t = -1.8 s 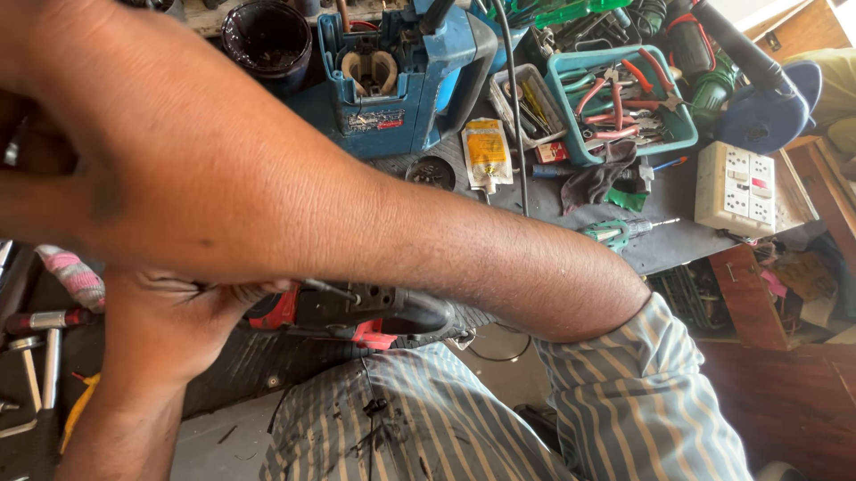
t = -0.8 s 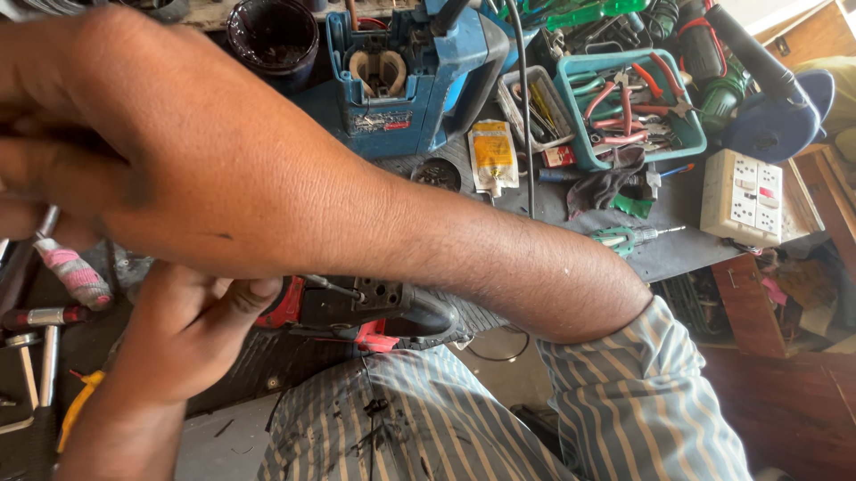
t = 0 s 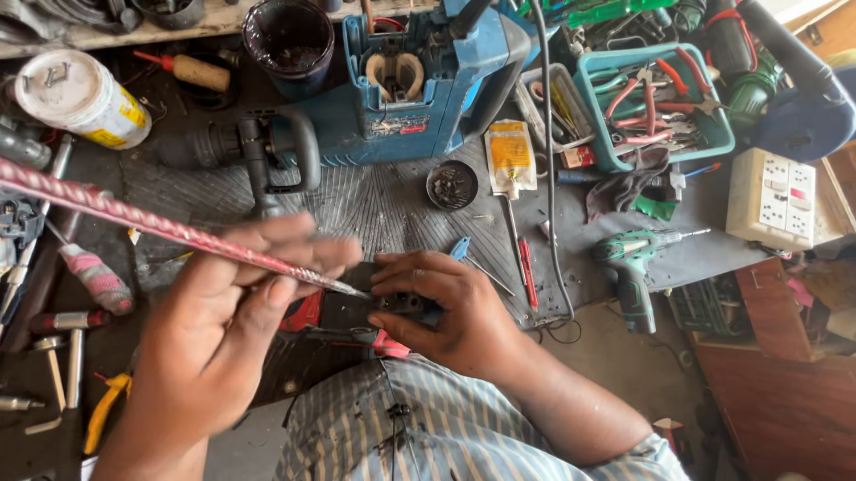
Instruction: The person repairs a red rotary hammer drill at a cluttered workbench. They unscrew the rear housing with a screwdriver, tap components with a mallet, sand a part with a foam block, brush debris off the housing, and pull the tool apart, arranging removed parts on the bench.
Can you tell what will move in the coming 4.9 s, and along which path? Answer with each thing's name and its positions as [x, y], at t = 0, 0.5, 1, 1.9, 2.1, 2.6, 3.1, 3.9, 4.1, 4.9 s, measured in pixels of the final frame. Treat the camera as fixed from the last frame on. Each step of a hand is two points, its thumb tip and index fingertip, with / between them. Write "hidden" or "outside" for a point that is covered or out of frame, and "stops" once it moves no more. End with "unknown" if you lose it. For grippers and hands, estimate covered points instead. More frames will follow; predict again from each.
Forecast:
red rotary hammer drill with green-taped nose: [328, 314] [318, 330] [308, 313] [304, 309] [304, 309] [304, 309] [312, 300] [344, 297] [352, 299] [343, 310]
long red twisted-shaft screwdriver: [167, 227] [126, 248] [82, 337] hidden hidden hidden hidden hidden hidden hidden
small yellow screwdriver: hidden hidden [185, 224] [210, 237] [203, 229] [215, 253] [231, 283] [346, 305] [351, 302] [348, 294]
left hand: [295, 283]/[294, 234] [264, 293]/[231, 222] [82, 325]/[54, 288] [220, 252]/[209, 221] [248, 258]/[231, 231] [384, 303]/[374, 283] [291, 288]/[289, 258] [336, 317]/[334, 284] [335, 310]/[333, 287] [337, 306]/[328, 284]
right hand: [378, 329]/[379, 294] [371, 342]/[373, 319] [369, 338]/[371, 319] [404, 278]/[404, 266] [411, 275]/[413, 264] [449, 189]/[454, 173] [383, 349]/[394, 278] [377, 344]/[390, 278] [375, 344]/[388, 278] [371, 344]/[388, 269]

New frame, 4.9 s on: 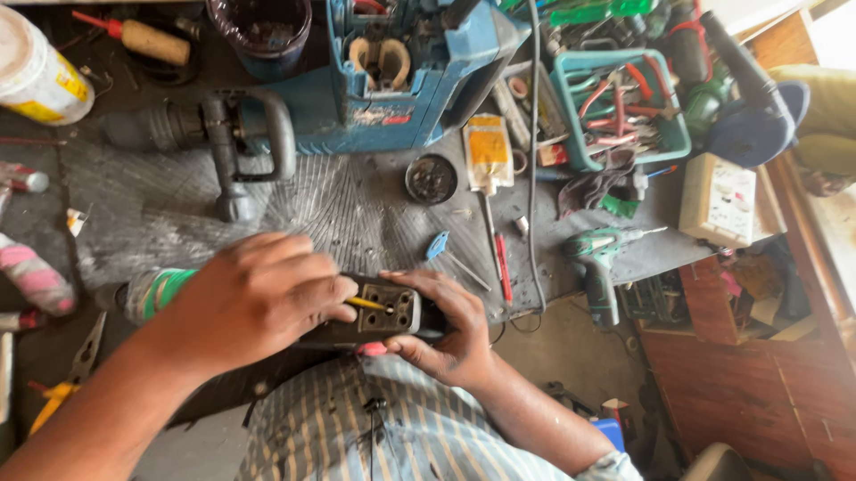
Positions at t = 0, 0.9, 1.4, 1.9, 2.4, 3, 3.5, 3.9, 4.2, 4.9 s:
red rotary hammer drill with green-taped nose: [350, 318] [278, 317] [279, 336] [280, 329] [272, 325] [270, 335] [269, 341] [312, 349] [245, 329] [350, 331]
small yellow screwdriver: [358, 302] [472, 338] [435, 375] [436, 370] [456, 385] [458, 401] [478, 334] [465, 341] [316, 338] [412, 315]
left hand: [351, 315]/[343, 294] [416, 361]/[415, 269] [405, 376]/[404, 295] [411, 370]/[396, 282] [395, 383]/[393, 297] [376, 407]/[389, 342] [373, 399]/[372, 328] [330, 354]/[343, 330] [317, 357]/[347, 333] [348, 321]/[353, 248]
right hand: [387, 352]/[399, 276] [465, 356]/[472, 315] [453, 411]/[446, 380] [450, 404]/[449, 382] [446, 401]/[444, 386] [444, 406]/[443, 396] [478, 356]/[495, 318] [496, 365]/[507, 339] [361, 416]/[391, 369] [427, 334]/[413, 306]

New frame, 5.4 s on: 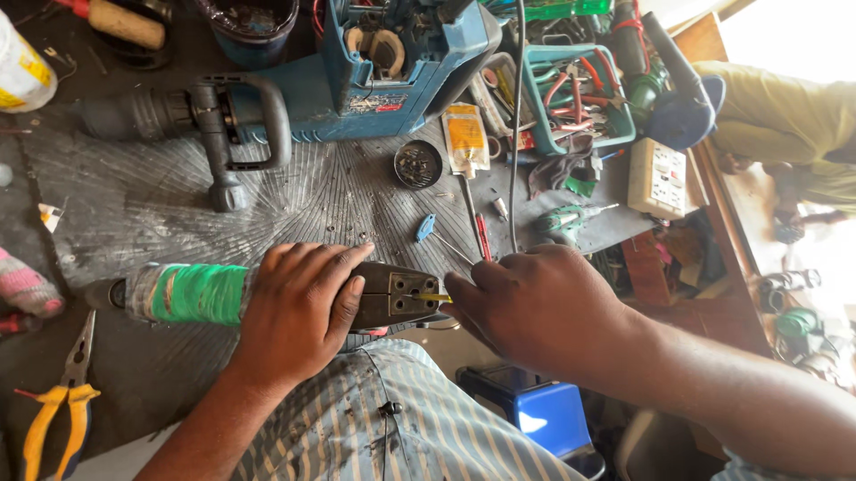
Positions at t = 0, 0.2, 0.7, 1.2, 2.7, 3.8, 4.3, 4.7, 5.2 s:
red rotary hammer drill with green-taped nose: [368, 297] [366, 299] [368, 303] [366, 296] [374, 298] [336, 281] [332, 281] [330, 294] [331, 286]
small yellow screwdriver: [441, 298] [435, 303] [442, 306] [455, 287] [458, 170] [469, 265] [426, 244] [459, 271] [453, 271]
left hand: [360, 279]/[365, 243] [358, 284]/[363, 246] [360, 288]/[366, 256] [386, 310]/[386, 252] [389, 261]/[387, 237] [368, 314]/[358, 227] [348, 356]/[364, 334] [344, 353]/[359, 336] [347, 346]/[358, 325]
right hand: [462, 314]/[459, 282] [459, 320]/[472, 298] [451, 320]/[465, 314] [453, 307]/[459, 302] [436, 181]/[450, 194] [427, 314]/[442, 271] [420, 254]/[426, 231] [421, 298]/[445, 291] [427, 286]/[437, 285]

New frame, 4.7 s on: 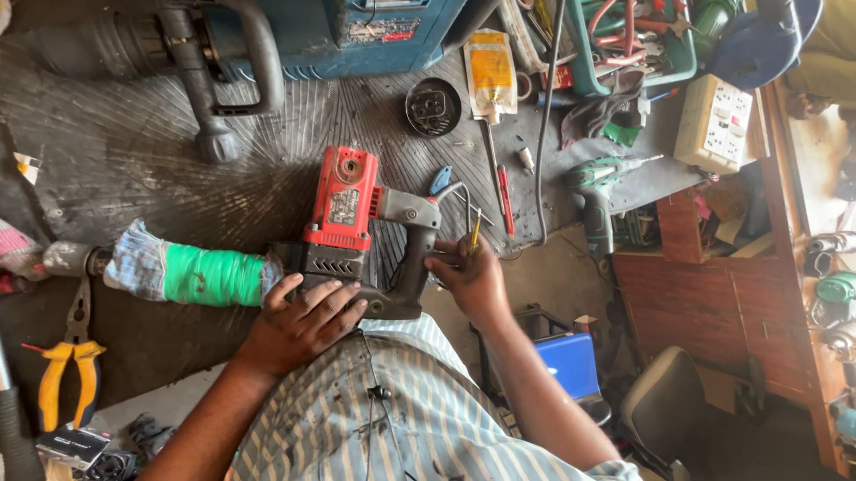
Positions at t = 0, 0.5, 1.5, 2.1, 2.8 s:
red rotary hammer drill with green-taped nose: [332, 254] [332, 247] [359, 228] [363, 218] [358, 209]
small yellow screwdriver: [473, 234] [466, 228] [500, 164] [494, 172] [494, 172]
left hand: [347, 317]/[363, 300] [350, 310]/[361, 290] [365, 263]/[374, 252] [375, 248]/[385, 233] [369, 247]/[376, 232]
right hand: [432, 258]/[458, 251] [439, 244]/[450, 243] [512, 201]/[507, 175] [490, 214]/[497, 209] [502, 184]/[504, 174]

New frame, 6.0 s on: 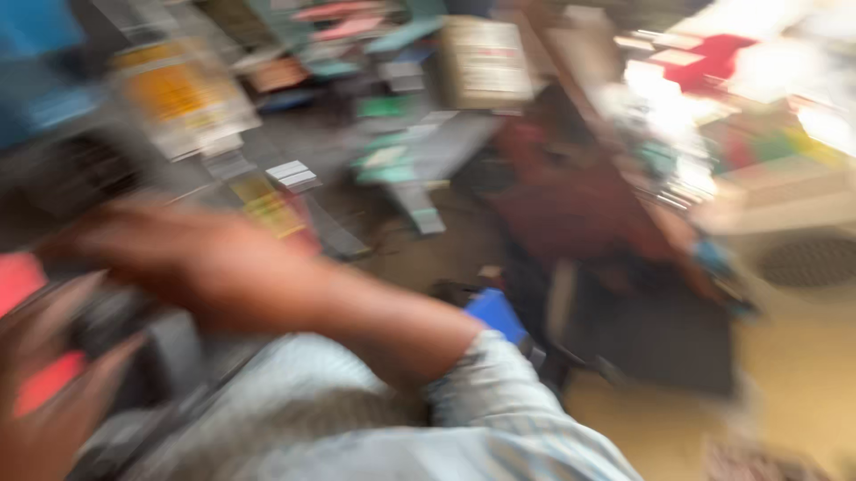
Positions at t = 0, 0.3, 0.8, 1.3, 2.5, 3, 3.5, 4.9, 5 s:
red rotary hammer drill with green-taped nose: [53, 367] [4, 465] outside outside outside [23, 446] outside outside outside
blue T-handle hex key: hidden [1, 276] [36, 286] hidden hidden hidden [81, 293] outside [8, 279]
left hand: [141, 341]/[105, 298] [73, 303]/[51, 291] [73, 317]/[53, 296] [64, 337]/[56, 308] [72, 330]/[63, 316] [78, 329]/[74, 308] [74, 315]/[54, 282] [27, 298]/[3, 347] [8, 298]/[7, 337]
right hand: [129, 288]/[73, 249] [7, 294]/outside [7, 323]/outside outside outside/[10, 364] [56, 368]/[79, 325] outside [70, 328]/[66, 307] [65, 326]/[68, 308]

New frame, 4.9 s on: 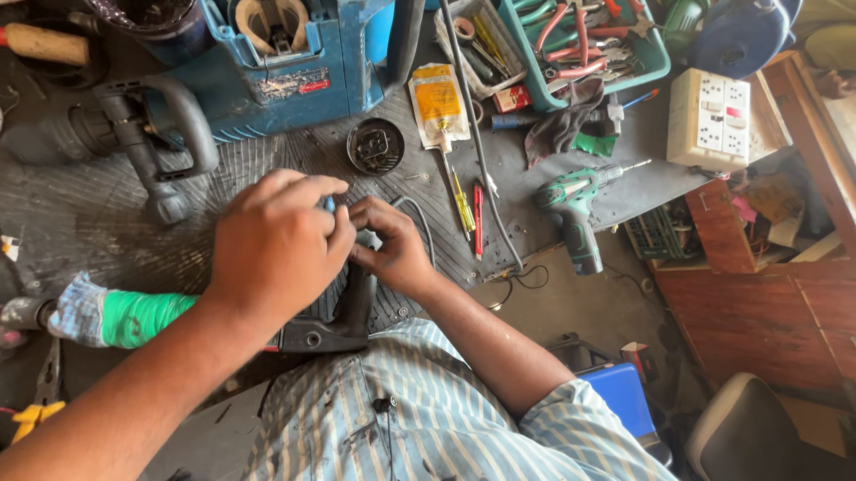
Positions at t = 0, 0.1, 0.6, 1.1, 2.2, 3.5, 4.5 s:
red rotary hammer drill with green-taped nose: [294, 327] [287, 327] [279, 321] [285, 326] [281, 321] [283, 283] [283, 283]
blue T-handle hex key: [329, 204] [328, 203] [336, 233] [343, 229] [343, 235] [202, 222] [117, 231]
left hand: [350, 215]/[327, 240] [334, 212]/[322, 236] [345, 245]/[358, 222] [353, 239]/[333, 234] [347, 248]/[343, 229] [267, 234]/[268, 227] [99, 259]/[91, 244]
right hand: [341, 245]/[344, 231] [337, 243]/[344, 232] [346, 241]/[337, 234] [342, 248]/[346, 231] [343, 252]/[345, 236] [371, 167]/[373, 152] [417, 239]/[414, 225]

